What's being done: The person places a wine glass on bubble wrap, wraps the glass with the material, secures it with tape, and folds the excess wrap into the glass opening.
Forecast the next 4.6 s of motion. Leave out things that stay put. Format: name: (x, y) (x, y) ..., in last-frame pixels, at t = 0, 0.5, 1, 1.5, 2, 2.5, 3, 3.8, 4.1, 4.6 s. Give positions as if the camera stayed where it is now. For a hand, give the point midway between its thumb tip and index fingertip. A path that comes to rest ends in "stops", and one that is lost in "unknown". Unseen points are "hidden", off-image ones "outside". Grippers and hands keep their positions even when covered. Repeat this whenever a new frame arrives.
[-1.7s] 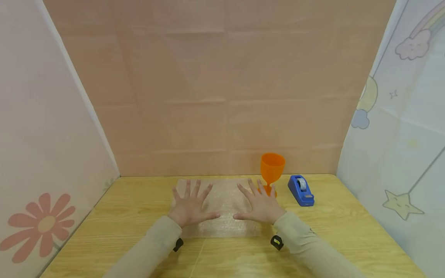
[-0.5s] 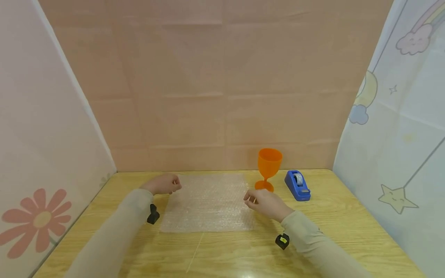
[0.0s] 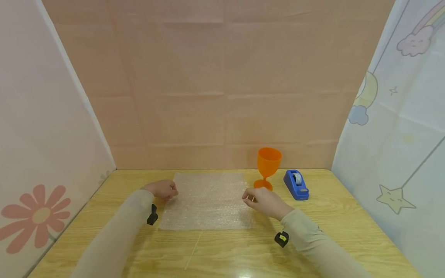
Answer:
orange plastic wine glass: (268, 168) (268, 168) (268, 168) (268, 168) (268, 167) (268, 168) (272, 163) (278, 159) stops
clear bubble wrap sheet: (208, 200) (208, 200) (208, 200) (208, 200) (208, 200) (208, 200) (208, 199) (216, 200) (233, 206) (244, 208)
left hand: (178, 197) (173, 200) (173, 200) (173, 200) (174, 200) (174, 200) (174, 200) (182, 202) (199, 205) (210, 206)
right hand: (247, 204) (251, 204) (270, 192) (268, 182) (267, 181) (267, 181) (269, 177) (274, 174) stops

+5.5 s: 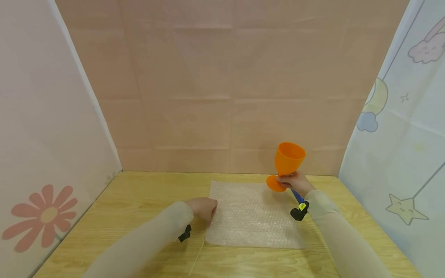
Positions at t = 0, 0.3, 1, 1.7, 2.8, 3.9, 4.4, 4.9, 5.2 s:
orange plastic wine glass: (287, 164) (288, 164) (288, 165) (275, 164) (227, 201) stops
left hand: (214, 222) (212, 213) (212, 218) stops
right hand: (282, 178) (283, 179) (283, 179) (268, 182) (228, 223) (227, 225) stops

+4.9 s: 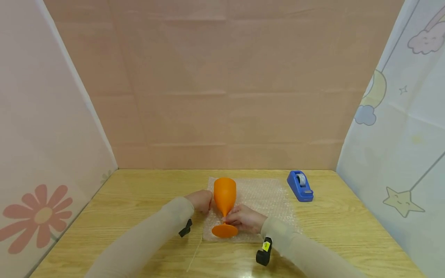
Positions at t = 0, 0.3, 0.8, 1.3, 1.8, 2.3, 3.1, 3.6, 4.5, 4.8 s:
left hand: (209, 215) (210, 214) (207, 197) (215, 190) (225, 195) (226, 195) (225, 195) (231, 194) stops
right hand: (226, 224) (226, 225) (227, 225) (227, 224) (228, 224) (230, 212) (231, 194) (236, 194) (237, 187) (234, 189)

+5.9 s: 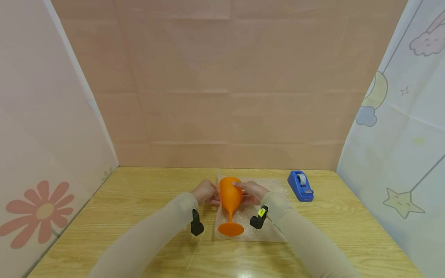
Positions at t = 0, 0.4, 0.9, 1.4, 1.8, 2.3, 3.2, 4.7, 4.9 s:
left hand: (222, 195) (223, 192) (225, 191) (228, 190) (228, 190) (229, 190) (229, 191) stops

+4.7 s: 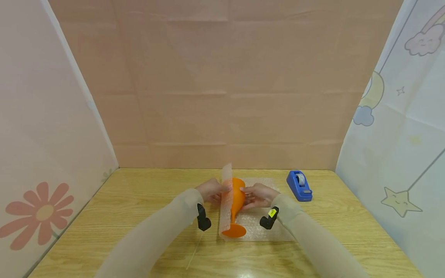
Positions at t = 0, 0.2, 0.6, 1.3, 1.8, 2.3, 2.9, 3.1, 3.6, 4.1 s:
clear bubble wrap sheet: (249, 209) (249, 209) (249, 209) (248, 208) (248, 207) (248, 207) (247, 207) (246, 207) (246, 207) (239, 208)

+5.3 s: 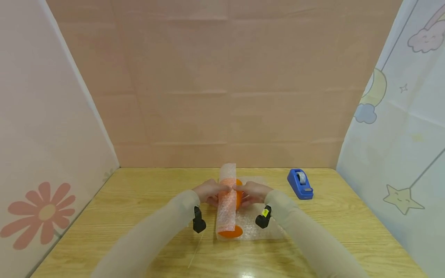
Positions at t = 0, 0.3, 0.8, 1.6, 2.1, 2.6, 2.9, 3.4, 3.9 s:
right hand: (237, 194) (238, 193) (241, 194) (243, 194) (240, 194) (243, 195) stops

